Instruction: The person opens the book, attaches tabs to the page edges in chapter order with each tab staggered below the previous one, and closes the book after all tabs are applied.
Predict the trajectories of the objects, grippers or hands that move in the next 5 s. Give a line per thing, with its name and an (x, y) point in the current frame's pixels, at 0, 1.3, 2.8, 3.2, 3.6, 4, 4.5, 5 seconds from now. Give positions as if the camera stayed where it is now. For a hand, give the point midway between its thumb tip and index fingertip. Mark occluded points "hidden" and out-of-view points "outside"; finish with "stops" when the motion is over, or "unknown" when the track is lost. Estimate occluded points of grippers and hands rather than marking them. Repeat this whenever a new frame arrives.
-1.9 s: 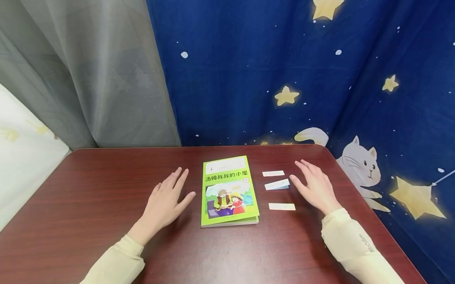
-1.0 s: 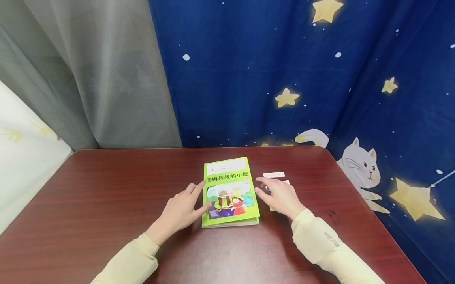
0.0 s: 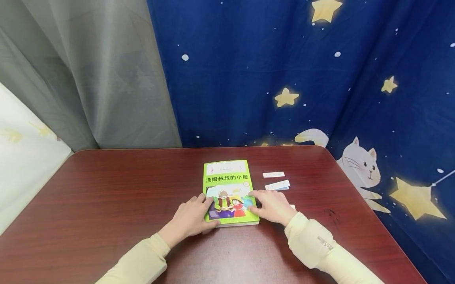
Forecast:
green children's book: (230, 194) (230, 194) (229, 192) (229, 194) (226, 194) (218, 194) (209, 194) (206, 194)
left hand: (212, 212) (216, 215) (227, 212) (215, 202) (199, 197) (181, 197) (173, 206) (199, 212)
right hand: (245, 203) (246, 204) (253, 192) (251, 195) stops

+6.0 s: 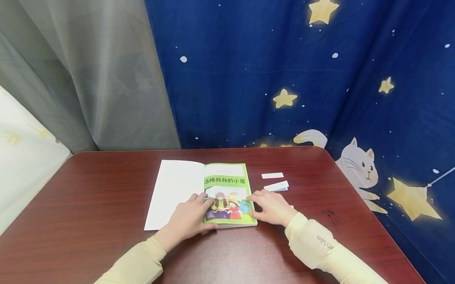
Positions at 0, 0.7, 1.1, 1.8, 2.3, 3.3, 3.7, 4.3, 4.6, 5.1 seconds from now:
left hand: (212, 214) (207, 211) (206, 210) (191, 202) (178, 197) (179, 205) (178, 211) (174, 213) stops
right hand: (244, 208) (245, 209) (245, 209) (246, 209) (246, 209) (245, 209) (244, 206) (219, 185) (202, 182) (197, 182)

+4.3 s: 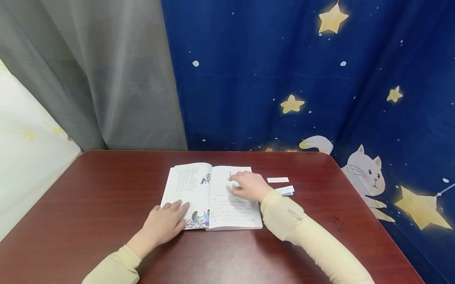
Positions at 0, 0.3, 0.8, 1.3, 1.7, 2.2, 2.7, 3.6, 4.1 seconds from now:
right hand: (226, 186) (209, 183) (203, 183) (200, 186) (199, 188) (201, 196) (200, 200) (201, 207) (201, 213)

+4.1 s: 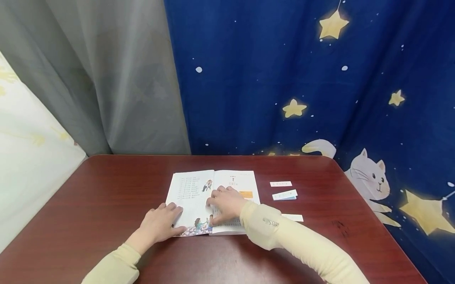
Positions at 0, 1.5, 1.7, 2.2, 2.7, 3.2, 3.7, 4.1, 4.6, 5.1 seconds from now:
left hand: (178, 221) (178, 221) (178, 221) (178, 221) (178, 221) (179, 220) (197, 200) (225, 189) (251, 184) (265, 184)
right hand: (204, 216) (204, 226) (204, 226) (204, 228) (204, 228) (208, 226) (233, 214) (260, 196) (278, 182) (283, 182)

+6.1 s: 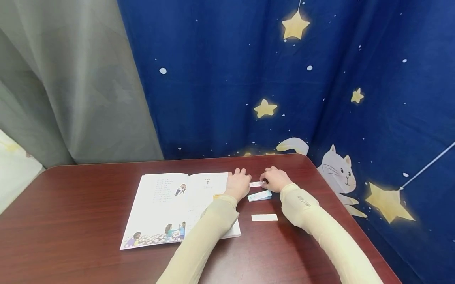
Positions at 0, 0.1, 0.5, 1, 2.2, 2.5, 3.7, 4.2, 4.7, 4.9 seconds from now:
pink paper tab: (257, 184) (258, 184) (257, 185) (258, 185) (243, 185) (239, 189) (230, 193) (225, 201) (222, 206) (222, 206)
left hand: (245, 184) (245, 184) (244, 186) (245, 182) (231, 184) (226, 191) (214, 199) (210, 207) stops
right hand: (258, 185) (258, 185) (258, 187) (258, 187) (248, 185) (241, 185) (230, 194) (229, 201) stops

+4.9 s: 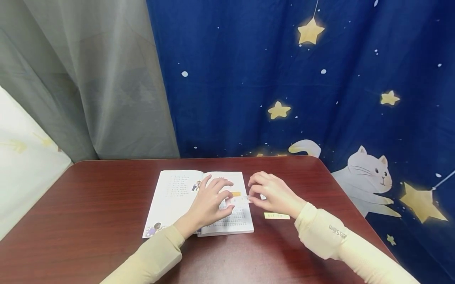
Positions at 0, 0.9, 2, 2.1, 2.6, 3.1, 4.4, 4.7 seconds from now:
pink paper tab: (238, 200) (239, 202) (239, 202) (239, 202) (238, 200) (238, 198) (270, 179) (274, 179)
left hand: (227, 203) (228, 205) (229, 203) (229, 203) (229, 201) (227, 200) (251, 178) (256, 178)
right hand: (247, 199) (245, 200) (243, 201) (243, 200) (243, 198) (241, 197) (287, 179) (291, 179)

